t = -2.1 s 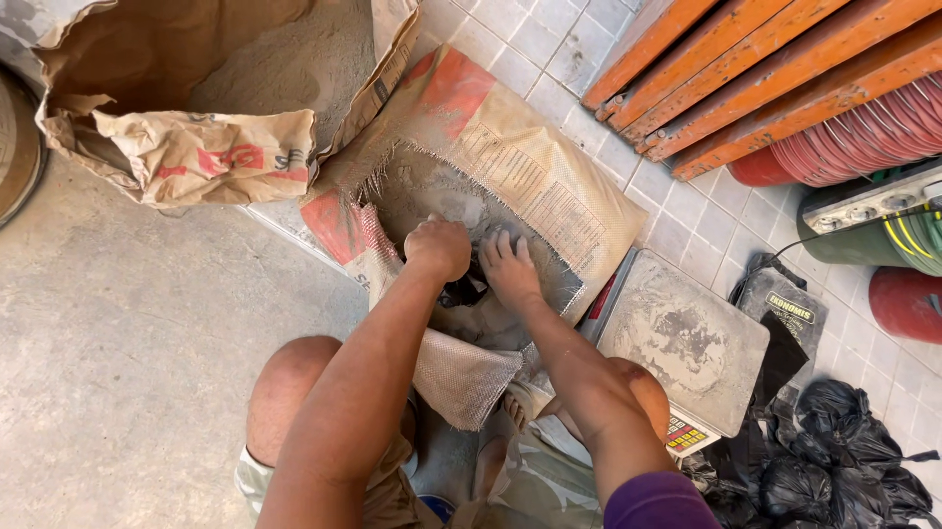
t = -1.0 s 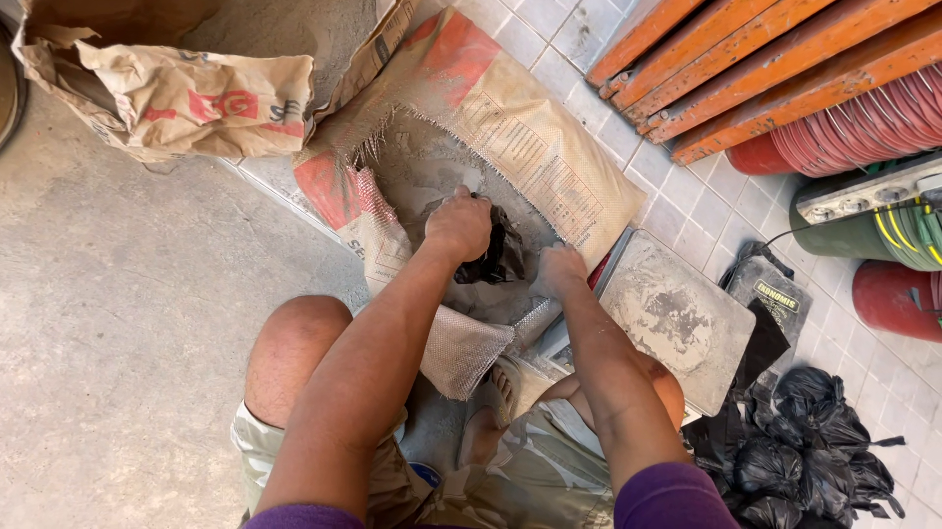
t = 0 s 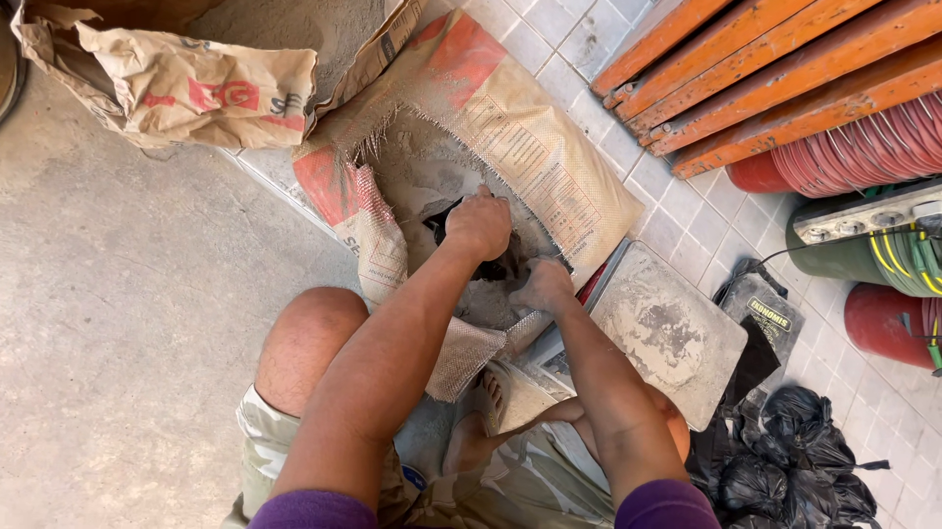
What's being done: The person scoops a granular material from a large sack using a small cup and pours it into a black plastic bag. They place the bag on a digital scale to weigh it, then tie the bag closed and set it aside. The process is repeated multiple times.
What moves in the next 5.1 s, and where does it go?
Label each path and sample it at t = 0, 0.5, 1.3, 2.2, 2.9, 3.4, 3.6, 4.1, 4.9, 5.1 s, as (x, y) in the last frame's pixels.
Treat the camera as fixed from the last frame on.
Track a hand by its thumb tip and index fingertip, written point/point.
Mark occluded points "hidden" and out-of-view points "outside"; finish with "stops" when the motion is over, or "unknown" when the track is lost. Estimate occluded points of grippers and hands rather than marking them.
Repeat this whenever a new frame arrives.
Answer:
black plastic bag: (478, 247) (436, 226) (455, 216) (425, 209) (454, 206) (457, 200) (455, 199) (456, 202) (443, 205) (440, 198)
small gray cup: hidden (476, 298) (482, 226) (458, 182) (534, 243) (487, 258) (465, 264) (432, 284) (474, 211) (450, 192)
left hand: (498, 219)/(496, 218) (481, 207)/(482, 203) (435, 215)/(448, 193) (419, 195)/(425, 176) (426, 193)/(425, 208) (437, 193)/(440, 211) (434, 194)/(437, 213) (443, 194)/(443, 206) (436, 192)/(431, 172) (443, 175)/(430, 160)
right hand: (507, 300)/(524, 279) (463, 288)/(493, 289) (486, 233)/(501, 216) (451, 212)/(482, 173) (519, 262)/(557, 236) (473, 273)/(502, 247) (451, 276)/(479, 246) (418, 300)/(433, 271) (487, 216)/(491, 205) (437, 221)/(460, 177)

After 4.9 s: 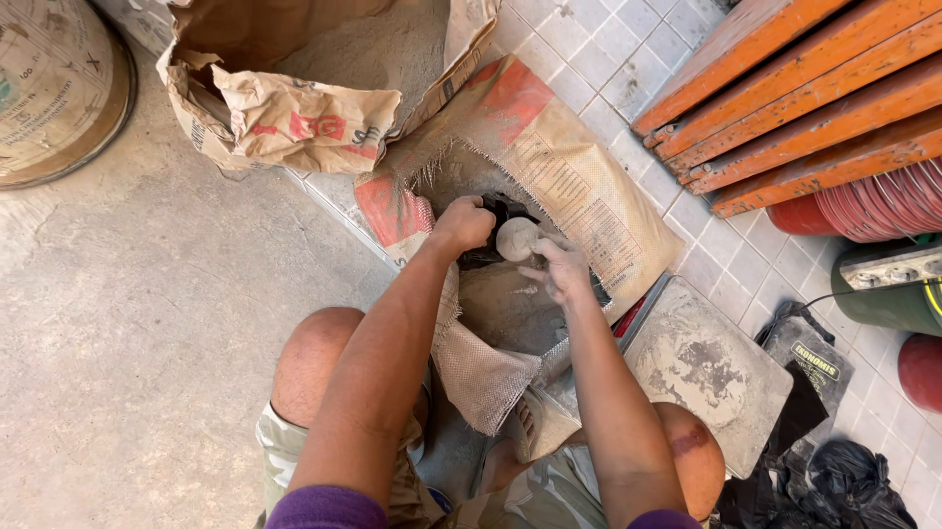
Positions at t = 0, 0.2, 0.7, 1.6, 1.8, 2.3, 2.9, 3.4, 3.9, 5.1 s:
black plastic bag: (489, 232) (487, 226) (475, 243) (494, 216) (496, 219) (497, 219) (501, 218) (487, 225) (466, 218) (494, 229)
small gray cup: (518, 240) (495, 221) (510, 213) (533, 264) (514, 272) (467, 297) (486, 307) (537, 218) (491, 195) (490, 317)
left hand: (484, 220)/(479, 201) (493, 205)/(479, 191) (480, 204)/(471, 194) (483, 182)/(477, 158) (491, 188)/(485, 162) (491, 190)/(486, 163) (506, 205)/(503, 178) (508, 219)/(497, 187) (474, 201)/(456, 177) (505, 215)/(488, 190)
right hand: (531, 245)/(535, 235) (482, 247)/(507, 207) (505, 241)/(529, 206) (516, 280)/(549, 257) (500, 285)/(531, 264) (452, 316)/(468, 281) (494, 307)/(502, 291) (517, 227)/(543, 205) (488, 228)/(491, 198) (479, 331)/(504, 303)

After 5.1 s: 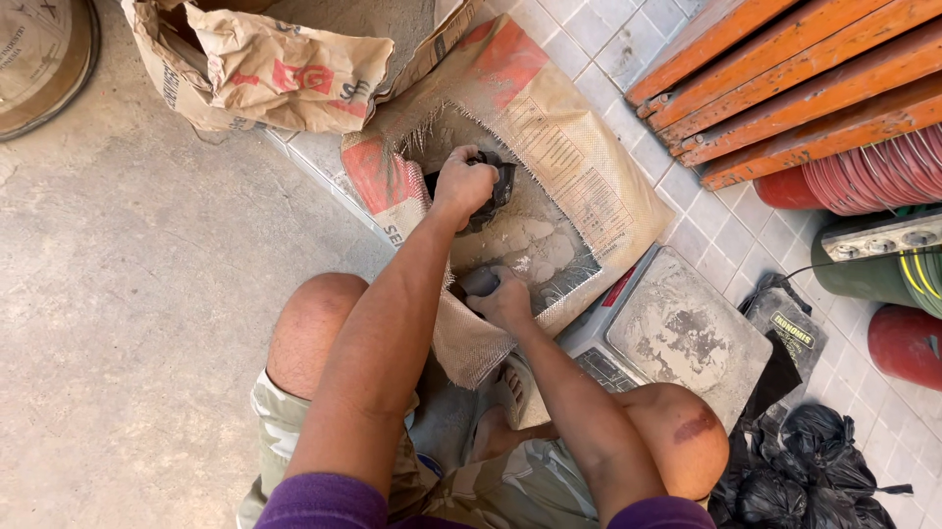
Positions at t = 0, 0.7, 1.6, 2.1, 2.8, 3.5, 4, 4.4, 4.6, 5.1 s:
black plastic bag: (486, 191) (488, 187) (475, 186) (489, 186) (481, 190) (506, 189) (583, 208) (716, 295) (784, 352) (743, 359)
small gray cup: (480, 284) (515, 226) (518, 179) (513, 287) (513, 287) (513, 287) (513, 287) hidden hidden hidden
left hand: (497, 176)/(479, 152) (481, 166)/(467, 154) (465, 150)/(457, 146) (488, 164)/(477, 159) (463, 159)/(461, 160) (508, 139)/(508, 122) (600, 165)/(601, 141) (786, 248)/(793, 228) (850, 319)/(857, 303) (765, 342)/(755, 299)
right hand: (469, 298)/(493, 270) (527, 229)/(525, 222) (526, 186)/(539, 184) (499, 207)/(525, 194) (506, 174)/(508, 178) (541, 170)/(546, 180) (616, 197)/(614, 203) (772, 289)/(778, 296) (836, 354)/(837, 359) (755, 374)/(766, 375)

